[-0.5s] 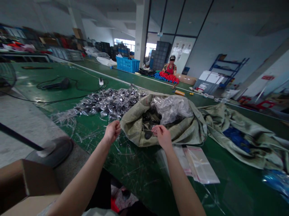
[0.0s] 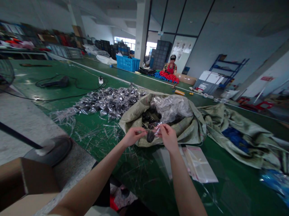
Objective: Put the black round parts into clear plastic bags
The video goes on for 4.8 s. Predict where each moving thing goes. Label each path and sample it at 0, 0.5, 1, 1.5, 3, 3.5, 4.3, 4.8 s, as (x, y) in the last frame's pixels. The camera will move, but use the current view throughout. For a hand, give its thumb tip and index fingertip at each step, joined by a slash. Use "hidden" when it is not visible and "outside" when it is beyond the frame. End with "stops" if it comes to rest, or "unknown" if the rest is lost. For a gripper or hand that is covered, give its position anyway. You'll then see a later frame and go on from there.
black round part in clear bag: (150, 136) (145, 128) (146, 130) (149, 130) (147, 133) (148, 134) (148, 133) (147, 130)
left hand: (147, 133)/(147, 134) (141, 123)/(141, 126) (141, 123)/(140, 127) (145, 133)/(144, 133) (142, 128)/(142, 129) (141, 129)/(142, 132) (145, 128)/(143, 130) (145, 128)/(145, 132)
right hand: (160, 125)/(158, 127) (153, 130)/(153, 129) (155, 127)/(155, 129) (158, 126)/(157, 128) (157, 129)/(156, 128) (155, 132)/(157, 131) (156, 132)/(157, 133) (153, 131)/(154, 127)

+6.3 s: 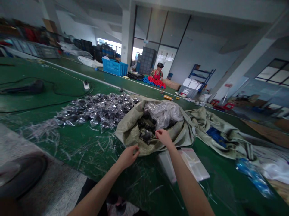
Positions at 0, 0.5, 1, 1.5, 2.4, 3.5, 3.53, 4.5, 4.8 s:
black round part in clear bag: (147, 136) (144, 132) (100, 127) (99, 132) stops
clear plastic bag: hidden hidden hidden hidden (170, 162) (172, 161) (171, 162) (161, 156) (150, 152)
left hand: (140, 152)/(141, 150) (129, 147)/(130, 146) (103, 130)/(101, 132) (90, 133)/(86, 129) (151, 133)/(147, 132) (157, 152)/(159, 139) (158, 153)/(160, 140) (144, 135)/(147, 145) (146, 143)/(143, 141)
right hand: (156, 132)/(155, 133) (143, 136)/(144, 131) (140, 123)/(141, 121) (141, 124)/(139, 125) (161, 167)/(161, 162) (175, 158)/(172, 160) (174, 158)/(170, 161) (165, 148)/(163, 151) (163, 147)/(162, 153)

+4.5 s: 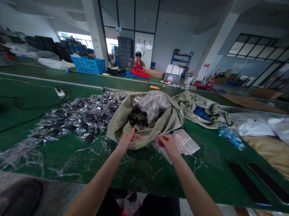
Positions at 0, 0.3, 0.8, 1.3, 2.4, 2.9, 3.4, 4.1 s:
clear plastic bag: (156, 144) (145, 143) (146, 138) (141, 137) (130, 136) (116, 141) (120, 136) (126, 138)
black round part: hidden hidden hidden hidden hidden (140, 121) (137, 136) (135, 136)
left hand: (135, 129)/(140, 138) (139, 136)/(136, 135) (141, 142)/(141, 145) (137, 134)/(134, 130) (117, 138)/(114, 144) (114, 139)/(112, 145) (130, 136)/(128, 142) (129, 134)/(128, 140)
right hand: (158, 136)/(157, 139) (155, 135)/(156, 141) (153, 134)/(153, 130) (147, 136)/(148, 138) (139, 130)/(137, 133) (137, 123)/(139, 121) (139, 140)/(140, 134) (135, 141)/(134, 133)

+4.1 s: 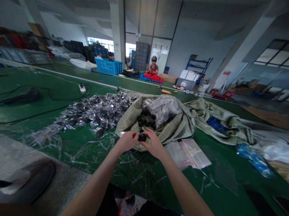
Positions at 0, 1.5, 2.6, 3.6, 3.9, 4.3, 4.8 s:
clear plastic bag: (133, 137) (145, 137) (143, 134) (143, 138) (144, 138) (146, 138) (146, 134)
black round part: (142, 137) (145, 134) (143, 131) (143, 140) (143, 142) (144, 142) (142, 136)
left hand: (137, 134)/(136, 140) (140, 132)/(141, 138) (137, 129)/(139, 134) (142, 135)/(141, 141) (139, 136)/(141, 135) (144, 137)/(144, 138) (140, 128)/(140, 130)
right hand: (141, 142)/(142, 134) (151, 130)/(148, 126) (149, 127)/(148, 122) (148, 133)/(147, 128) (150, 134)/(149, 130) (151, 135)/(149, 131) (154, 135)/(154, 133)

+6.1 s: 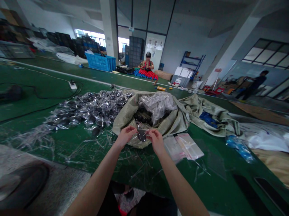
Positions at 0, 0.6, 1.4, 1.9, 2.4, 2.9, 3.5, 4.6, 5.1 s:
clear plastic bag: (142, 134) (142, 136) (142, 138) (145, 140) (144, 140) (142, 140) (143, 142) (145, 139) (154, 134)
black round part: (142, 137) (142, 138) (143, 141) (145, 142) (145, 142) (143, 144) (144, 144) (146, 143) (154, 138)
left hand: (138, 129)/(136, 131) (137, 127)/(136, 132) (138, 129)/(137, 133) (144, 134)/(145, 130) (143, 133)/(143, 132) (135, 127)/(136, 128) (142, 133)/(141, 130) (137, 126)/(137, 127) (127, 127)/(125, 132)
right hand: (149, 132)/(149, 134) (151, 132)/(150, 134) (150, 132)/(147, 132) (147, 133)/(144, 132) (146, 133)/(142, 133) (145, 134)/(142, 136) (147, 134)/(143, 135) (150, 134)/(147, 134) (164, 128)/(161, 126)

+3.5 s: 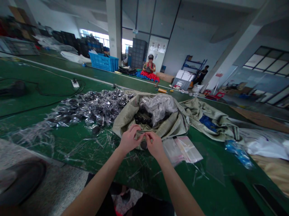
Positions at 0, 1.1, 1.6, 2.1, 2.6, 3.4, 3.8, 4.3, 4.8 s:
clear plastic bag: (143, 142) (145, 140) (154, 135) (156, 135) (156, 136) (156, 137) (151, 133) (151, 135) (149, 136)
black round part: (144, 145) (146, 144) (154, 139) (155, 140) (155, 139) (155, 140) (150, 136) stops
left hand: (142, 134)/(142, 131) (138, 126)/(138, 127) (127, 127)/(126, 132) (148, 132)/(150, 136) (149, 135)/(148, 138) (150, 130)/(150, 134) (147, 125)/(146, 130) (145, 127)/(145, 128) (144, 130)/(142, 129)
right hand: (147, 135)/(144, 136) (150, 135)/(147, 135) (164, 129)/(162, 128) (167, 129)/(165, 127) (169, 130)/(168, 128) (166, 129)/(163, 127) (160, 128)/(158, 127) (158, 132)/(157, 129) (157, 134)/(156, 133)

